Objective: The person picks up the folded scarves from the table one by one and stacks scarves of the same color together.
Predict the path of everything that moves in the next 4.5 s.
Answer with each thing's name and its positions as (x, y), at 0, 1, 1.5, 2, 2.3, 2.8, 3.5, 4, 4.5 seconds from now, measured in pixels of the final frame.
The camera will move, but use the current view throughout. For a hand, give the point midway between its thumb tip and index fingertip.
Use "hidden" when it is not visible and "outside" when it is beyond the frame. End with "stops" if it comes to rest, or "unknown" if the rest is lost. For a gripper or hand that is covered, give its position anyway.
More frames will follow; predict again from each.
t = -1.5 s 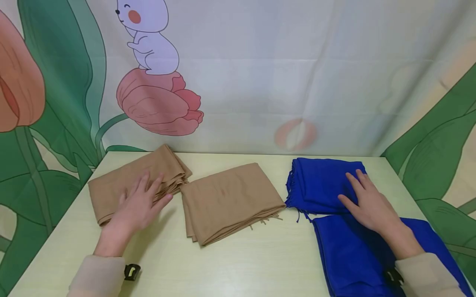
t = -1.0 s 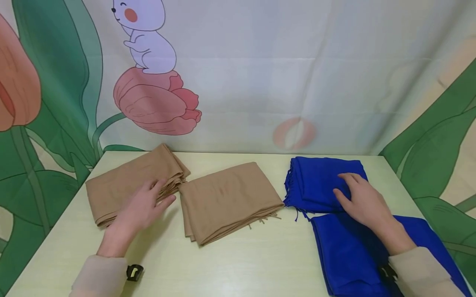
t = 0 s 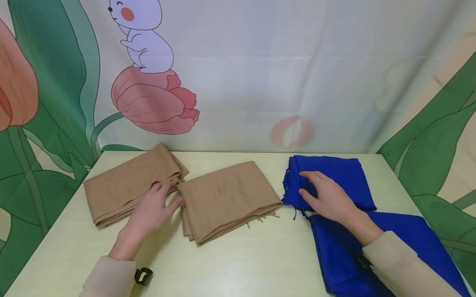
folded tan scarf: (228, 199) (228, 199) (228, 199) (226, 199) (225, 201) (224, 204) (219, 212) (214, 217) (209, 223)
left hand: (180, 184) (183, 185) (187, 187) (190, 189) (191, 190) (191, 192) (187, 196) (182, 200) (176, 204)
right hand: (288, 178) (258, 177) (254, 174) (254, 176) (254, 179) (253, 182) (249, 192) (245, 198) (240, 204)

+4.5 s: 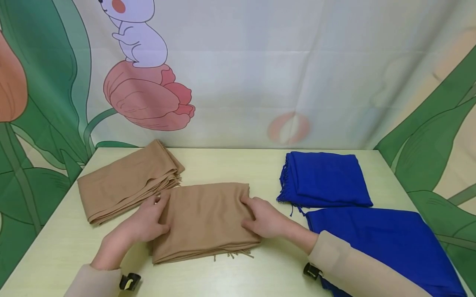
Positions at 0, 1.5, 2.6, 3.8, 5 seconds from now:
folded tan scarf: (205, 220) (205, 222) (195, 232) (185, 242) (183, 242)
left hand: (172, 202) (188, 211) (178, 224) (169, 221) (106, 185)
right hand: (236, 202) (224, 212) (218, 228) (212, 234) (221, 222)

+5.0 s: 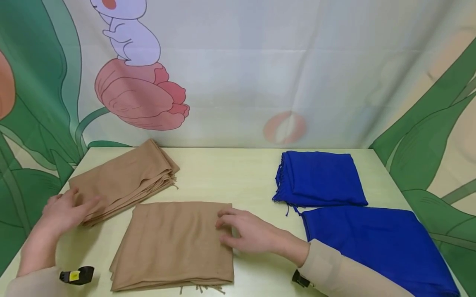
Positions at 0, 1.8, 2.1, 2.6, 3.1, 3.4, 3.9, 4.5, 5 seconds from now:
folded tan scarf: (123, 181) (125, 180) (125, 180) (134, 179) (146, 177) (154, 175) (163, 173) (174, 173) (183, 174)
left hand: (98, 185) (111, 188) (112, 189) (120, 186) (132, 183) (138, 181) (147, 179) (156, 177) (163, 177)
right hand: (216, 223) (224, 203) (227, 199) (228, 195) (224, 189) (219, 183) (213, 180) (208, 180) (213, 175)

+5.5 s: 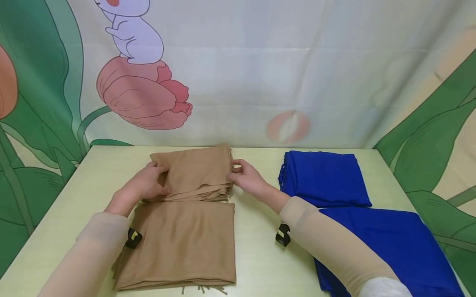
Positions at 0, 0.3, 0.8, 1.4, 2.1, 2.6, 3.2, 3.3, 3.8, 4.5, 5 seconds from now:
folded tan scarf: (192, 173) (193, 173) (191, 174) (190, 174) (189, 174) (189, 173) (190, 172) (191, 172) (191, 171) (191, 177) (187, 187)
left hand: (173, 176) (176, 172) (159, 159) (160, 169) (162, 167) (162, 163) (166, 154) (167, 153) (166, 152) (165, 155) (160, 162)
right hand: (224, 166) (227, 165) (229, 165) (222, 167) (221, 166) (219, 162) (218, 158) (219, 157) (222, 157) (223, 162) (222, 172)

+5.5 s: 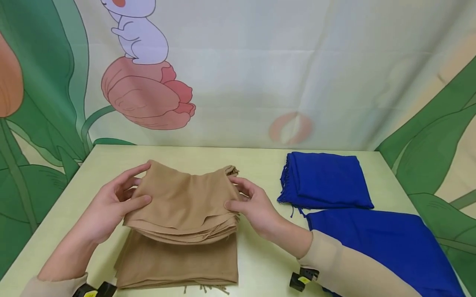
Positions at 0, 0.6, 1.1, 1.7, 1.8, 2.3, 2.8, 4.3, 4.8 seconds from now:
folded tan scarf: (185, 204) (180, 224) (180, 235) stops
left hand: (156, 177) (150, 193) (144, 213) (147, 213) (146, 213) (147, 213) (146, 209) (157, 200) (185, 200)
right hand: (222, 186) (217, 209) (221, 224) (228, 214) (228, 213) (224, 216) (220, 215) (234, 217) (267, 241)

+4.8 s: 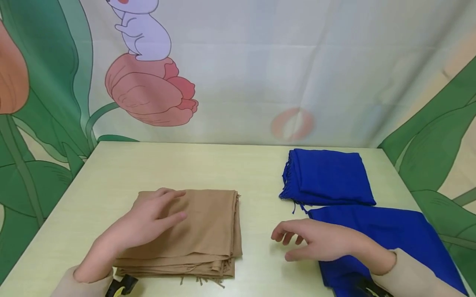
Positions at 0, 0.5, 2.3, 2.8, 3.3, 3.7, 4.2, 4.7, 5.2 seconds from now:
folded blue scarf: (388, 241) (388, 241) hidden (375, 250) (362, 251) (346, 251) (330, 248) (318, 242) (319, 240)
left hand: (188, 196) (220, 206) (280, 243) (286, 233) (286, 229) (285, 227) (275, 217) (264, 208) (262, 203)
right hand: (269, 236) (306, 232) unknown

